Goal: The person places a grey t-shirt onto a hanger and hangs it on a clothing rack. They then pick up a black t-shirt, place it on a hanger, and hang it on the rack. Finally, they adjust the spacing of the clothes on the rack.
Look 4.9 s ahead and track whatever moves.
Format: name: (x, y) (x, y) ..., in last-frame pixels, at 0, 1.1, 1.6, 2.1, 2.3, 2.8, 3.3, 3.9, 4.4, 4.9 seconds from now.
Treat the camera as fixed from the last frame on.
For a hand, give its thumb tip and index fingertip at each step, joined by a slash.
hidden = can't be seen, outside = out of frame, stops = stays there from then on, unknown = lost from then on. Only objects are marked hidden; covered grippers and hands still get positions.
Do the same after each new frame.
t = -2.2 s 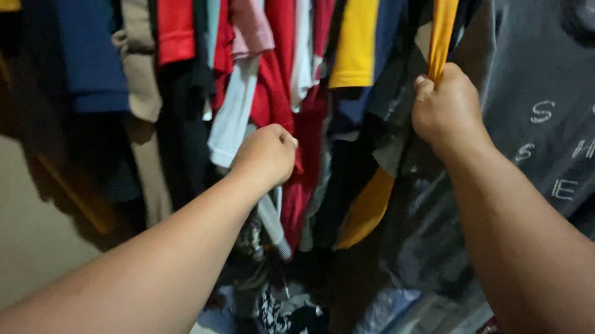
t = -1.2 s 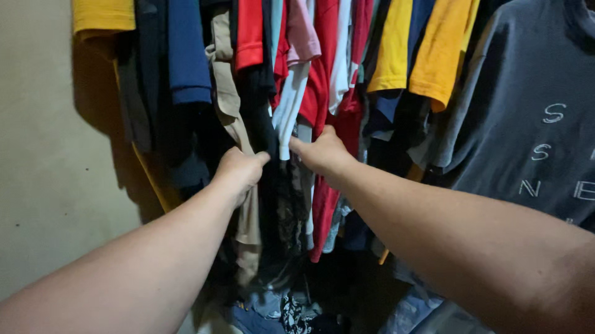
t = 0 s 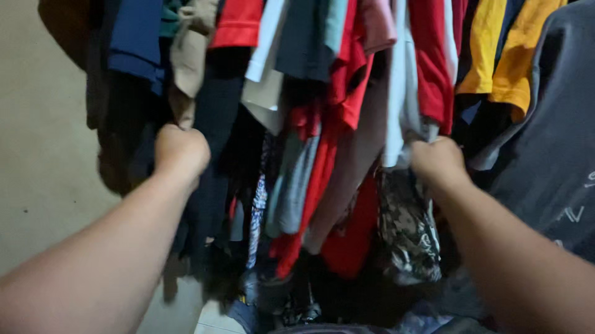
tan long-sleeved shirt: (188, 79) (188, 119) (219, 124) (161, 130) (167, 123) (293, 112) (311, 113) (278, 111) (285, 99) (264, 85)
navy blue sweatshirt: (138, 42) (138, 42) (138, 42) (138, 42) (138, 42) (138, 42) (138, 42) (138, 42) (254, 51) (191, 49)
red t-shirt: (432, 65) (344, 85) stops
dark green garment: hidden hidden hidden hidden hidden hidden hidden (131, 171) (231, 195) (249, 30)
pale blue long-sleeved shirt: hidden hidden hidden hidden hidden hidden hidden (42, 43) (139, 123) (169, 181)
grey top with striped cuffs: (414, 121) (340, 203) stops
bright red short-sleeved shirt: (238, 23) (238, 23) (238, 23) (325, 43) (312, 41) hidden hidden hidden hidden hidden
left hand: (187, 128)/(187, 130) (195, 148)/(194, 150) (242, 163)/(245, 170) (101, 130)/(109, 125) (126, 135)/(121, 139) (260, 153)/(255, 147) (230, 145)/(213, 145) (81, 110)/(83, 126) (159, 140)/(170, 143) (174, 147)/(177, 156)
right hand: (412, 142)/(416, 154) (299, 159)/(300, 160) (272, 141)/(312, 165) (361, 121)/(366, 125) (349, 120)/(361, 120) (315, 121)/(329, 134) (333, 125)/(343, 139) (281, 169)/(299, 171) (261, 137)/(273, 139) (232, 124)/(254, 131)

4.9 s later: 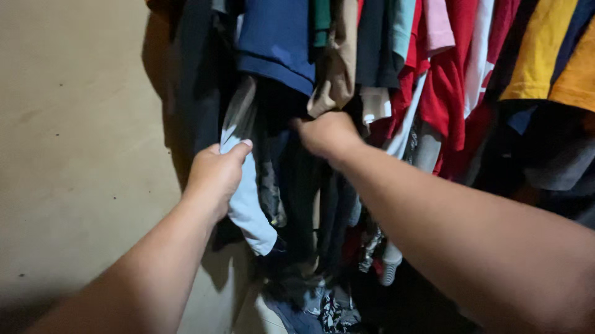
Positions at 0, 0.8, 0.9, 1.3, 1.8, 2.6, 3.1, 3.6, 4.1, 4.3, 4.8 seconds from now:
tan long-sleeved shirt: (335, 83) (389, 80) (387, 75) (378, 72) (382, 70) (379, 70) (389, 70) (381, 73) stops
navy blue sweatshirt: (277, 46) (323, 50) (320, 45) (313, 42) (320, 40) (325, 36) (337, 38) (327, 50) stops
dark green garment: (321, 28) (362, 197) (358, 202) (340, 209) (349, 207) (353, 192) (350, 184) (345, 174) stops
pale blue long-sleeved shirt: (242, 176) (285, 208) (285, 208) (285, 208) (285, 208) (285, 208) (285, 208) hidden hidden hidden hidden
left hand: (244, 144)/(244, 153) (311, 123)/(290, 102) (307, 119)/(290, 107) (338, 124)/(331, 118) (279, 127)/(278, 128) (281, 151)/(265, 157) (211, 108)/(187, 107) (370, 202)/(358, 206) (524, 156)/(512, 152) (535, 140)/(512, 115) (527, 139)/(483, 117)
right hand: (296, 122)/(314, 130) (362, 125)/(376, 137) (364, 123)/(379, 133) (327, 103)/(345, 123) (355, 112)/(349, 109) (355, 124)/(355, 124) (353, 115)/(352, 117) (454, 103)/(448, 103) (563, 215)/(553, 206) outside outside

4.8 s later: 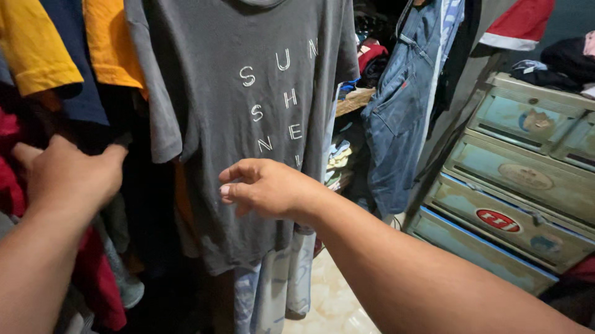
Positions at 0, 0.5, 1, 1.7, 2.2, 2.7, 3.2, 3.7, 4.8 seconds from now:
left hand: (118, 151)/(60, 146) (81, 165)/(73, 171) (38, 261)/outside outside outside outside outside outside (6, 18)/outside
right hand: (226, 192)/(220, 182) (176, 191)/(167, 180) (46, 168)/(73, 131) outside outside (10, 296)/(18, 272) (15, 246)/(30, 189) outside/(48, 100) outside

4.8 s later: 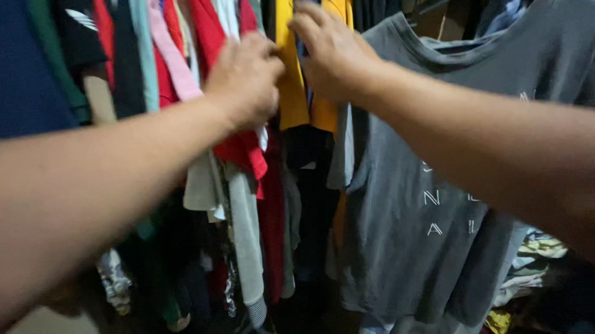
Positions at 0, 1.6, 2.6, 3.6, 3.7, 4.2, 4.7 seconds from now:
red t-shirt: (228, 121) (164, 62) (180, 126) (170, 150) (172, 117) (204, 114) (202, 117)
left hand: (276, 88)/(280, 69) (231, 16)/(216, 0) (203, 27)/(193, 29) (171, 91)/(157, 69) (148, 84)/(115, 45) (146, 100)/(66, 58) (143, 129)/(105, 125)
right hand: (308, 56)/(294, 19) (225, 15)/outside (213, 14)/(232, 40) (236, 64)/(249, 50) (231, 57)/(249, 38) (231, 89)/(239, 88) (232, 94)/(240, 94)

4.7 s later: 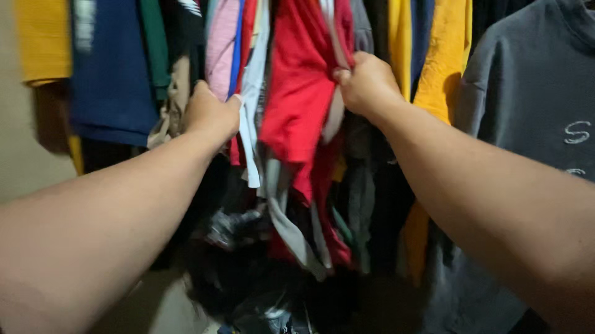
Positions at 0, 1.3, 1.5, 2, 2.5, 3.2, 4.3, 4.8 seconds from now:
tan long-sleeved shirt: (172, 107) (172, 107) (172, 107) (180, 109) (102, 77) (174, 118) stops
red t-shirt: (297, 93) (328, 106) (327, 110) (313, 66) (336, 108) (330, 122) (333, 60) (326, 59)
bright red short-sleeved shirt: hidden hidden hidden hidden (183, 50) (272, 30) (187, 23) (210, 36)
blue floral garment: hidden hidden (228, 219) (228, 219) (228, 219) hidden (238, 160) (233, 166)
left hand: (238, 98)/(205, 89) (204, 73)/(202, 95) (208, 74)/(216, 93) (238, 109)/(235, 110) (165, 72)/(162, 88) (280, 39)/(273, 47) (210, 64)/(186, 65) (209, 76)/(203, 81)
right hand: (333, 72)/(340, 72) (313, 79)/(312, 79) (298, 70)/(308, 85) (211, 64)/(204, 39) (282, 74)/(284, 53) (289, 94)/(290, 61) (296, 103)/(282, 63) (291, 109)/(281, 69)

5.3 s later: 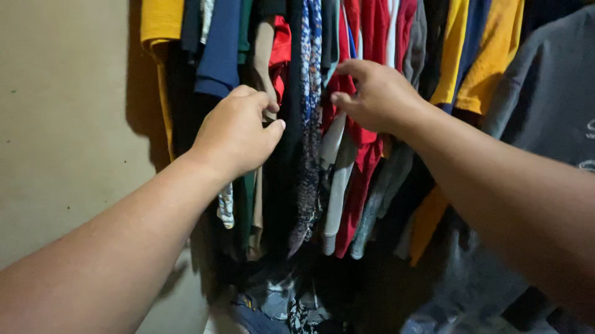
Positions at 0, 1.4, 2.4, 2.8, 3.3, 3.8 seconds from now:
left hand: (280, 127)/(273, 114) (473, 139)/(517, 28) (511, 167)/(545, 71) (393, 161)/(399, 80) (270, 150)/(255, 76) (272, 166)/(258, 95)
right hand: (335, 100)/(342, 70) outside outside (534, 161)/outside (394, 141)/(457, 50) (376, 149)/(428, 62)

